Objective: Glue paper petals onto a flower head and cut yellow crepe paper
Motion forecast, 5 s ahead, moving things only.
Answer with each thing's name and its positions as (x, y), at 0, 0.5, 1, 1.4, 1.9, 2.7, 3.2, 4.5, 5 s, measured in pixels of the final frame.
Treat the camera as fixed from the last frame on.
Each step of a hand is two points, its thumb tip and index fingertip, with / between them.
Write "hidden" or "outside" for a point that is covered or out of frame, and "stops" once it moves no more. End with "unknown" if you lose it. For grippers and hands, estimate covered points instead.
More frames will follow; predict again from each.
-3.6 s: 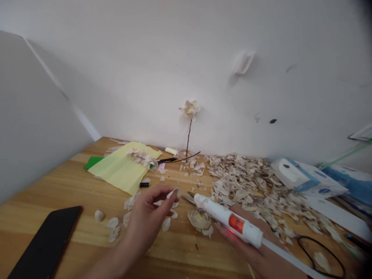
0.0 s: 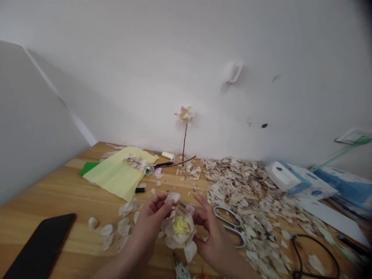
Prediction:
flower head with yellow center: (180, 228) (187, 219) (194, 222) (192, 228) (189, 228) (189, 239) (188, 237) (191, 225) (188, 227)
pale petal: (173, 198) (169, 194) (167, 189) (171, 199) (173, 203) (173, 216) (174, 218) hidden hidden
left hand: (178, 200)/(173, 197) (171, 194)/(168, 194) (167, 190)/(164, 189) (172, 197)/(169, 198) (174, 202)/(172, 205) (175, 218)/(179, 221) (177, 219)/(178, 222) (167, 209)/(169, 200) (173, 215)/(172, 194)
right hand: (188, 231)/(193, 195) (187, 233)/(194, 199) (192, 233)/(200, 215) (200, 233)/(200, 219) (198, 230)/(201, 218) (192, 223)/(202, 220) (190, 226)/(201, 220) (190, 230)/(204, 214) (188, 227)/(206, 217)

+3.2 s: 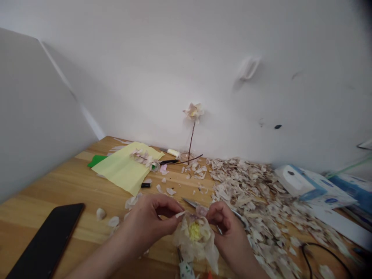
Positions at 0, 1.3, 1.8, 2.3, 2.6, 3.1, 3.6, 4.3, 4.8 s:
flower head with yellow center: (195, 235) (197, 223) (193, 225) (194, 225) (194, 221) (196, 218) (199, 208) (199, 216) (199, 225)
left hand: (184, 216)/(185, 219) (174, 206)/(176, 197) (180, 212)/(179, 191) (177, 202)/(176, 190) (176, 200)/(177, 191) (177, 201)/(175, 190) (173, 196)/(176, 189) (195, 226)/(197, 205) (199, 233)/(204, 236)
right hand: (196, 224)/(208, 219) (197, 228)/(211, 214) (194, 225)/(213, 216) (196, 225)/(216, 217) (196, 226)/(216, 216) (198, 221)/(220, 213) (203, 216)/(223, 210) (200, 213)/(219, 206) (195, 225)/(207, 204)

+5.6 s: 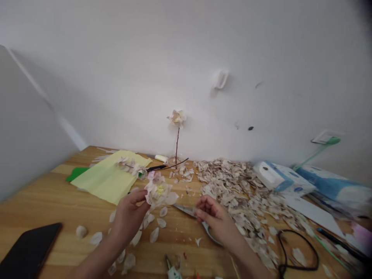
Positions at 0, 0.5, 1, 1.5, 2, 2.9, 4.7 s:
flower head with yellow center: (158, 192) (141, 192) (175, 236) (176, 250) (158, 196) (170, 209) (190, 201)
left hand: (150, 199)/(154, 204) (141, 198)/(145, 197) (174, 245)/(174, 252) (171, 244)/(172, 255) (166, 209)/(164, 215) (180, 222)/(176, 223) (167, 220)/(166, 207)
right hand: (194, 210)/(198, 208) (196, 205)/(194, 204) (187, 222)/(189, 199) (183, 223)/(184, 209) (194, 203)/(198, 194) (172, 222)/(184, 197) (195, 195)/(198, 192)

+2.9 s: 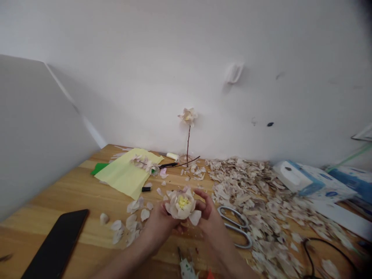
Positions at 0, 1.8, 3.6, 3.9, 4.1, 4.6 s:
flower head with yellow center: (182, 204) (201, 198) (173, 201) (168, 196) stops
silver scissors: (226, 221) (226, 221) (216, 215) stops
left hand: (192, 217)/(188, 217) (179, 214)/(178, 202) (174, 189)/(173, 185) (168, 185)/(171, 185) (168, 185)/(170, 185) (168, 185)/(170, 182)
right hand: (184, 216)/(195, 194) (207, 192)/(210, 189) (229, 222)/(225, 214) unknown

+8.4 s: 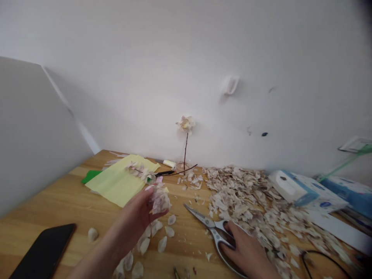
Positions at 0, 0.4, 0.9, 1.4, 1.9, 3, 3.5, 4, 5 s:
flower head with yellow center: (159, 199) (158, 196) (155, 195) (155, 194) (153, 194) (158, 196) (159, 197) (159, 198) (160, 194)
silver scissors: (214, 228) (228, 233) stops
finished flower on a twig stem: (187, 133) (187, 133) (187, 133) (190, 126) (194, 120) (188, 174) (177, 189) (171, 195) (172, 194)
left hand: (156, 190)/(162, 186) (154, 188)/(159, 184) (151, 186)/(155, 180) (149, 186)/(154, 180) (148, 185)/(155, 181) (154, 189)/(160, 184) (155, 188)/(160, 184) (154, 188)/(159, 186) (153, 186)/(160, 181)
right hand: (226, 241)/(224, 233) (208, 202)/(208, 195) (184, 150)/(187, 148) (185, 144)/(188, 144) (194, 146)/(194, 146) (194, 205)/(196, 205) (188, 221)/(186, 221) stops

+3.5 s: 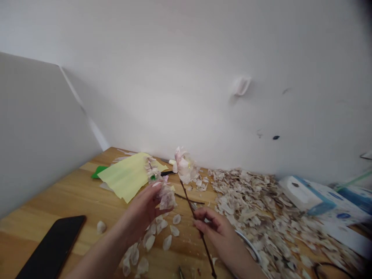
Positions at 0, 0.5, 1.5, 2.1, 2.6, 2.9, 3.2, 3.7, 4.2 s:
flower head with yellow center: (166, 195) (166, 197) (168, 192) (168, 198) (171, 208) (173, 208) (174, 198) (163, 212) (163, 213)
finished flower on a twig stem: (186, 188) (180, 194) (179, 193) (184, 188) (184, 199) (193, 185) (195, 187) (187, 196) (190, 199)
left hand: (162, 186)/(167, 182) (162, 186)/(167, 184) (162, 184)/(167, 180) (163, 187)/(170, 183) (170, 197)/(175, 185) (169, 199)/(174, 185) (172, 191)/(175, 180) (162, 201)/(167, 189) (162, 199)/(169, 191)
right hand: (194, 222)/(192, 221) (193, 223)/(189, 221) (192, 222)/(189, 220) (201, 216)/(196, 214) (199, 225)/(193, 223) (198, 215)/(194, 214) (200, 219)/(198, 218) (200, 223)/(195, 221) (199, 223)/(195, 222)

